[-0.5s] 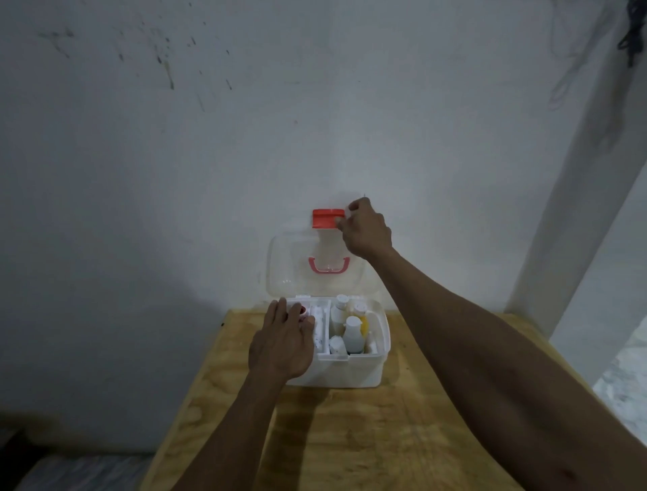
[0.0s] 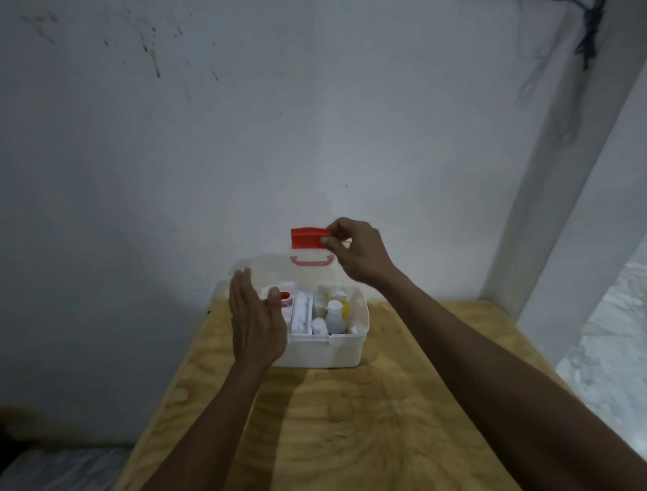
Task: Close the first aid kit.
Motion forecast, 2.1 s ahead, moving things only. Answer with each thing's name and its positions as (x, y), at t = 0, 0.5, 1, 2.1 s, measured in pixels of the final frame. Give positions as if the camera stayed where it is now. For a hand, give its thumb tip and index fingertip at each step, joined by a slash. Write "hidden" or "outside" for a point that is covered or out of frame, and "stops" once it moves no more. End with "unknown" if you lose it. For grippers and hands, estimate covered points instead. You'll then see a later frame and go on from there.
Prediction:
white first aid kit with clear lid and red latch: (307, 316) (308, 327) (310, 329) (310, 301)
left hand: (272, 289)/(249, 269) (280, 294)/(284, 292) (304, 330)/(289, 290) (301, 308)/(290, 273)
right hand: (323, 239)/(325, 238) (328, 335)/(321, 324) (314, 335)/(329, 297) (314, 304)/(327, 274)

